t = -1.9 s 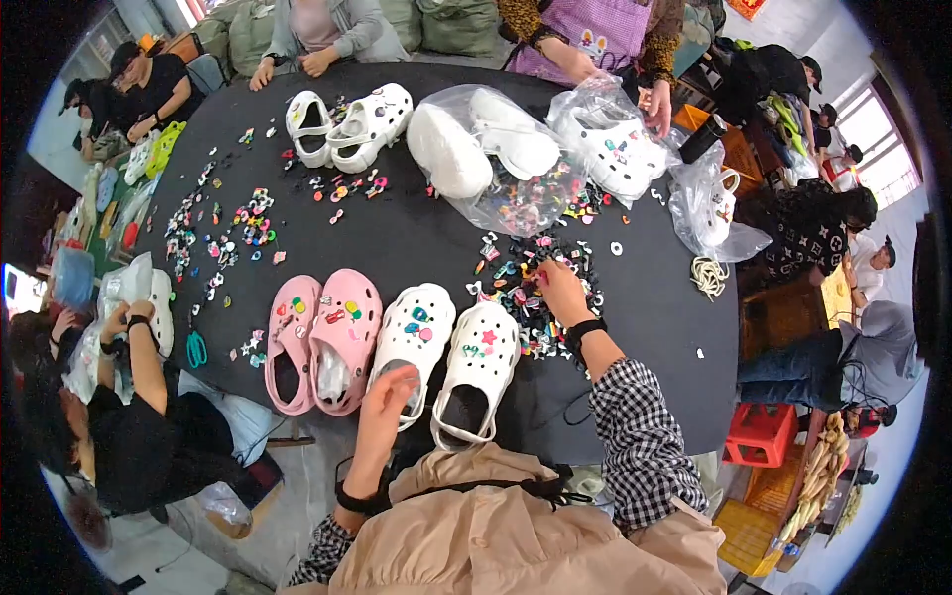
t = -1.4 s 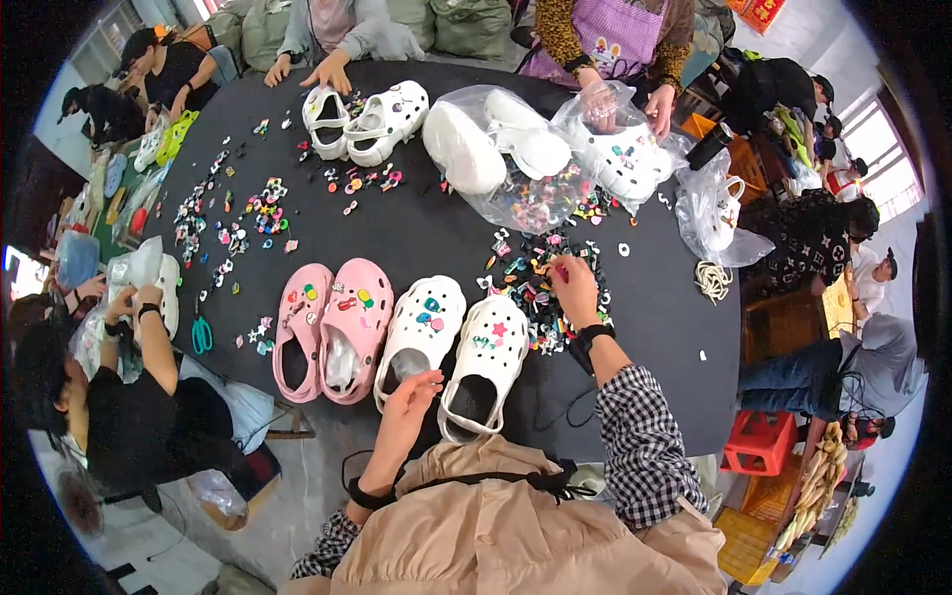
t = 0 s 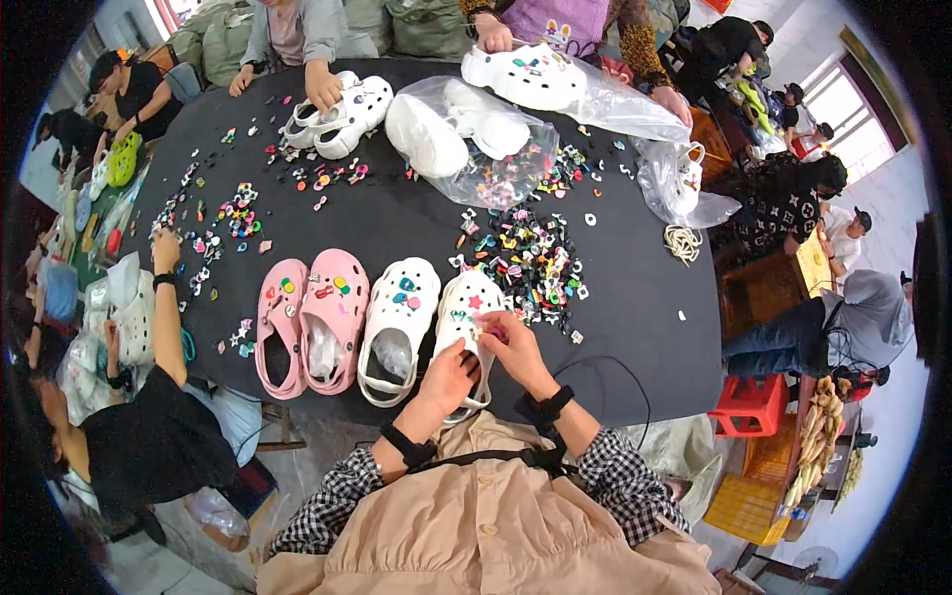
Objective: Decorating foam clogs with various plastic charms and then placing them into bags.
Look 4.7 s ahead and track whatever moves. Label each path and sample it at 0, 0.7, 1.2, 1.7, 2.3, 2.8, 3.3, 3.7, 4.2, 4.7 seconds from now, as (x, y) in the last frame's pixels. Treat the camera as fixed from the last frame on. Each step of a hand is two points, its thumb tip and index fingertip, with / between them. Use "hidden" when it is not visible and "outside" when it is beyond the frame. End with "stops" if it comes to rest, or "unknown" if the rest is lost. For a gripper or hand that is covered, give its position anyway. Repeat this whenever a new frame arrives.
small pink and orange charm: (480, 320) (500, 325) (474, 325) hidden hidden (487, 334) stops
left hand: (460, 340)/(470, 337) (458, 341)/(469, 337) (459, 341)/(470, 338) (456, 343)/(466, 340) (458, 345)/(467, 341) (452, 353)/(461, 349) (405, 342)/(412, 328) (411, 340)/(395, 304) stops
right hand: (483, 335)/(485, 327) (488, 333)/(490, 328) (483, 336)/(482, 326) (481, 344)/(498, 334) (474, 344)/(488, 331) (480, 334)/(502, 336) (514, 277)/(523, 283) (503, 261)/(505, 240) (532, 261)/(529, 248) (565, 271)/(571, 252)

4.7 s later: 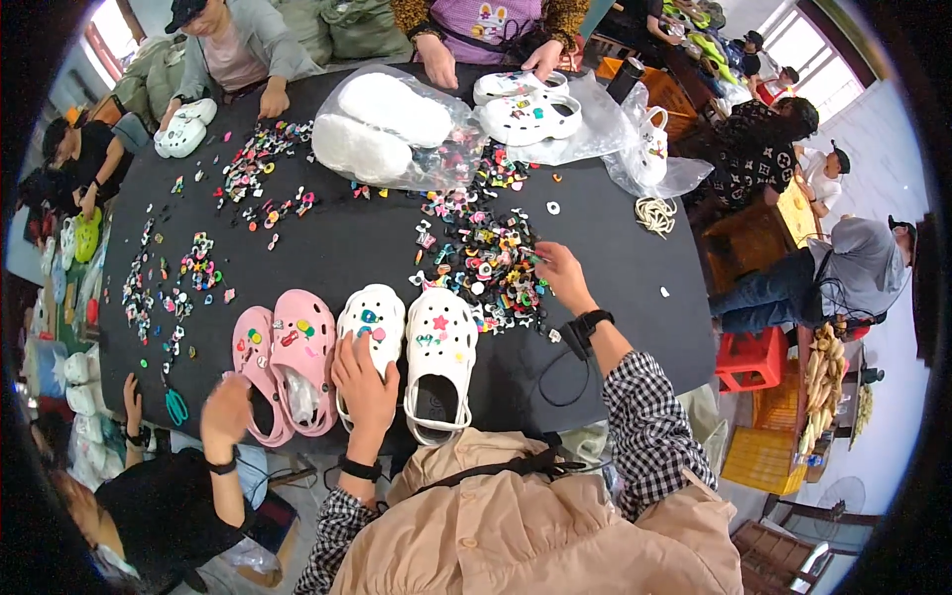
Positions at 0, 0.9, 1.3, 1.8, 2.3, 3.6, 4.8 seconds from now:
white clog with teal and pink charms: (372, 336) (372, 336) (372, 336) (372, 336) (375, 349) (381, 355) (371, 347)
small yellow charm: hidden hidden hidden hidden (422, 274) (352, 343) hidden
left hand: (386, 368)/(361, 336) (389, 368)/(362, 336) (387, 375)/(360, 346) (394, 372)/(368, 343) (368, 372)/(352, 344) (364, 364)/(347, 350) (359, 363)/(351, 349)
right hand: (531, 268)/(534, 247) (524, 228)/(522, 228) (553, 190)/(546, 175) (555, 190)/(557, 188) (430, 267)/(422, 271) (357, 334)/(356, 330) (369, 359)/(364, 348)

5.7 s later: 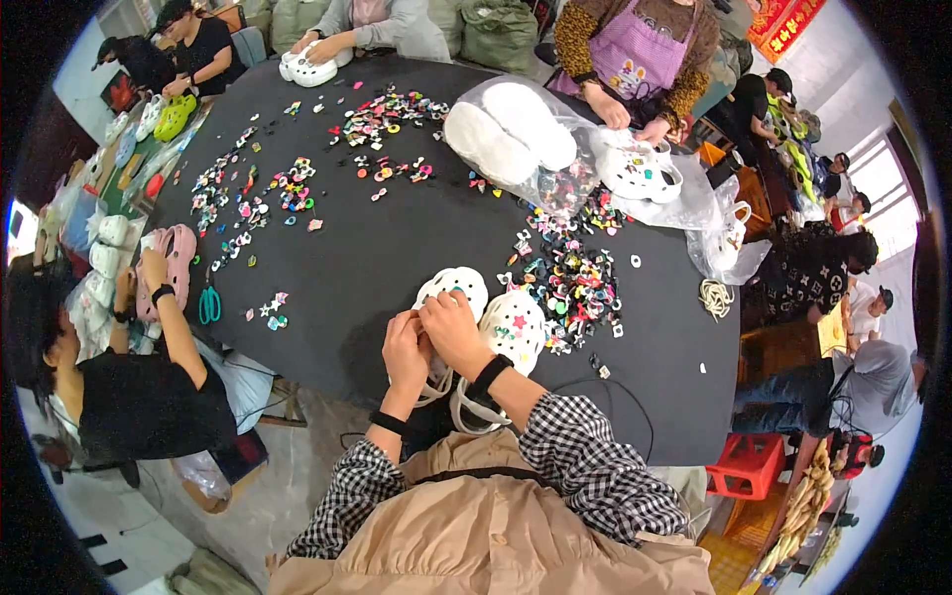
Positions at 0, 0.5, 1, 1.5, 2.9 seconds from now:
white clog with teal and pink charms: (443, 323) (445, 323) (446, 325) (445, 325) (306, 297)
white clog with pink star charm: (503, 353) (503, 353) (503, 353) (501, 351) (363, 310)
left hand: (425, 332)/(425, 320) (422, 331)/(422, 319) (424, 335)/(425, 322) (418, 337)/(421, 317) (334, 320)/(310, 321)
right hand: (429, 320)/(428, 317) (431, 319)/(430, 315) (436, 328)/(435, 324) (517, 367)/(522, 342) (518, 405)/(516, 382)

